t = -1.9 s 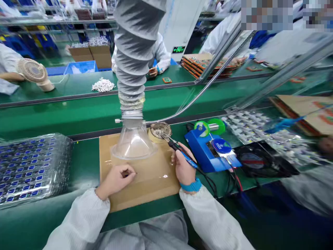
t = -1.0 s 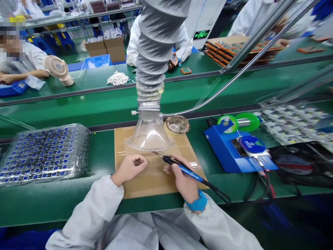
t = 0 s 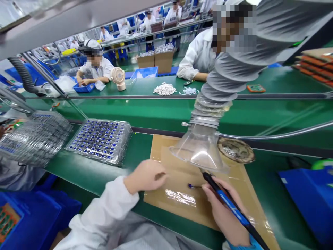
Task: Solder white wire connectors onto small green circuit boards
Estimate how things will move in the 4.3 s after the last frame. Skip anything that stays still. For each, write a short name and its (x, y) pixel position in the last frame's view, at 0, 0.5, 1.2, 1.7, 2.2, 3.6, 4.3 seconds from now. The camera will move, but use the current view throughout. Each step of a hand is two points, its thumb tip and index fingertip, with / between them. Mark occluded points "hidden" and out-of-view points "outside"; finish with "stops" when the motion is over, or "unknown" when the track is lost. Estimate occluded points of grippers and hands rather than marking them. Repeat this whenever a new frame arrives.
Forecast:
blue and black soldering iron: (225, 199) (237, 201) (237, 200) (228, 189) (228, 191) (223, 197) (224, 193)
small blue component with wire leads: (190, 186) (197, 189) (197, 188) (198, 183) (198, 184) hidden hidden
small blue component with wire leads: hidden (108, 142) (166, 154) (160, 156) hidden hidden hidden
left hand: (166, 174)/(166, 177) (110, 145)/(111, 146) (164, 153)/(160, 155) (164, 152)/(160, 153) (153, 144)/(150, 147) (124, 139)/(123, 143) (166, 164)/(165, 166)
right hand: (204, 184)/(210, 177) (212, 184)/(218, 177) (214, 184)/(218, 177) (207, 177)/(211, 170) (207, 178)/(209, 171) (201, 183)/(202, 176) (203, 181)/(207, 175)

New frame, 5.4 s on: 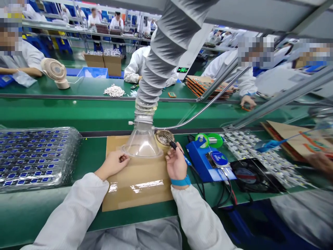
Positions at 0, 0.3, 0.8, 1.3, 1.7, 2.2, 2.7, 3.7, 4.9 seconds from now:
small blue component with wire leads: (122, 159) (122, 160) (121, 158) (121, 161) (121, 161) (121, 162) (120, 160) hidden (99, 138)
left hand: (129, 160)/(128, 162) (129, 160)/(127, 163) (128, 160)/(126, 162) (129, 163)/(128, 165) (130, 162)/(129, 166) (130, 164)/(129, 167) (129, 162)/(128, 165) (99, 151)/(101, 152) (103, 137)/(102, 136)
right hand: (178, 148)/(177, 144) (169, 150)/(170, 148) (134, 165)/(132, 162) (130, 164)/(128, 165) (132, 160)/(129, 161) (132, 164)/(132, 169) (148, 157)/(146, 158) (153, 166)/(151, 158) (154, 165)/(152, 159)

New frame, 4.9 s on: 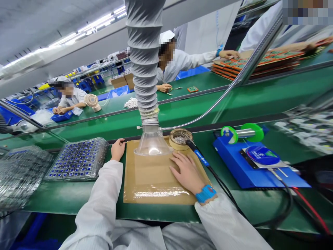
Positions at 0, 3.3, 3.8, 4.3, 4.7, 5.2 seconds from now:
small blue component with wire leads: (121, 143) (123, 155) (123, 155) (123, 155) (121, 155) (119, 155)
right hand: (171, 166)/(169, 160) (173, 166)/(171, 161) (173, 166)/(171, 161) (173, 166)/(171, 160) (173, 164)/(170, 160) (187, 147)/(191, 145)

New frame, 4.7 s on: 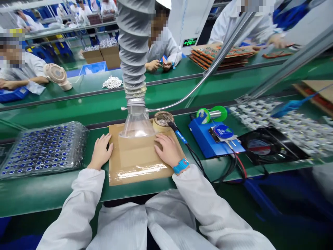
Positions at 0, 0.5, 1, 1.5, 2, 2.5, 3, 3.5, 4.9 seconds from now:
blue and black soldering iron: (179, 135) (180, 135) (186, 142) (157, 148) (153, 154) (153, 155) (154, 152) (153, 153) (175, 153)
small blue component with wire leads: (102, 141) (100, 141) (100, 142) (109, 146) (119, 150) (130, 154) (129, 154) (130, 154) hidden
left hand: (111, 144)/(112, 135) (104, 138)/(107, 135) (107, 138)/(110, 138) (136, 151)/(135, 155) (136, 151)/(138, 155) (138, 153)/(139, 158) (138, 154)/(137, 159) (139, 154)/(140, 157) (95, 144)/(96, 135)
right hand: (155, 145)/(153, 142) (169, 128)/(172, 126) (179, 136)/(181, 132) (144, 143)/(145, 143) (139, 152)/(141, 145) (140, 151)/(140, 145) (141, 149)/(143, 146) (141, 150)/(142, 145) (162, 148)/(163, 141)

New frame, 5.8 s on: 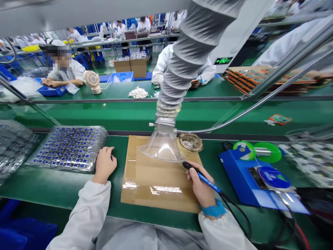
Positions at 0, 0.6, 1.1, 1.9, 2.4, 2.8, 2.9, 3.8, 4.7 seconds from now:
blue and black soldering iron: (201, 177) (202, 179) (202, 179) (202, 179) (202, 180) (202, 180) (202, 180) (202, 179) (206, 182)
small blue component with wire leads: hidden (124, 150) (123, 139) hidden hidden hidden hidden (123, 145) hidden
left hand: (113, 156)/(116, 150) (124, 145)/(125, 145) (126, 138)/(127, 140) (120, 139)/(122, 137) (120, 141)/(122, 140) (122, 141)/(124, 140) (124, 142)/(126, 143) (128, 143)/(128, 145) (128, 143)/(127, 146)
right hand: (190, 168)/(186, 163) (188, 169)/(186, 163) (188, 169)/(186, 164) (188, 169)/(186, 163) (188, 169)/(186, 163) (188, 169)/(186, 164) (187, 170)/(185, 163) (188, 169)/(185, 164) (191, 171)/(191, 169)

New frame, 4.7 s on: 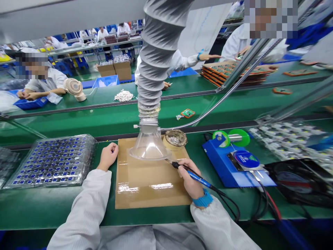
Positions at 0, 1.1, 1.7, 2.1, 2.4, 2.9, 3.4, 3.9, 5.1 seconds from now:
blue and black soldering iron: (193, 174) (196, 177) (198, 176) (197, 178) (196, 177) (170, 177) (166, 183) (168, 183) (186, 183)
green circuit board in orange housing: (188, 113) (188, 113) (188, 113) (129, 144) (140, 170) (148, 168) (150, 168) (150, 168) (153, 170)
right hand: (179, 166)/(179, 164) (186, 167)/(180, 170) (188, 167)/(181, 169) (189, 167)/(182, 171) (186, 169)/(184, 170) (157, 169)/(158, 161) (154, 177)/(154, 165) (151, 177)/(154, 167) (170, 176)/(170, 169)

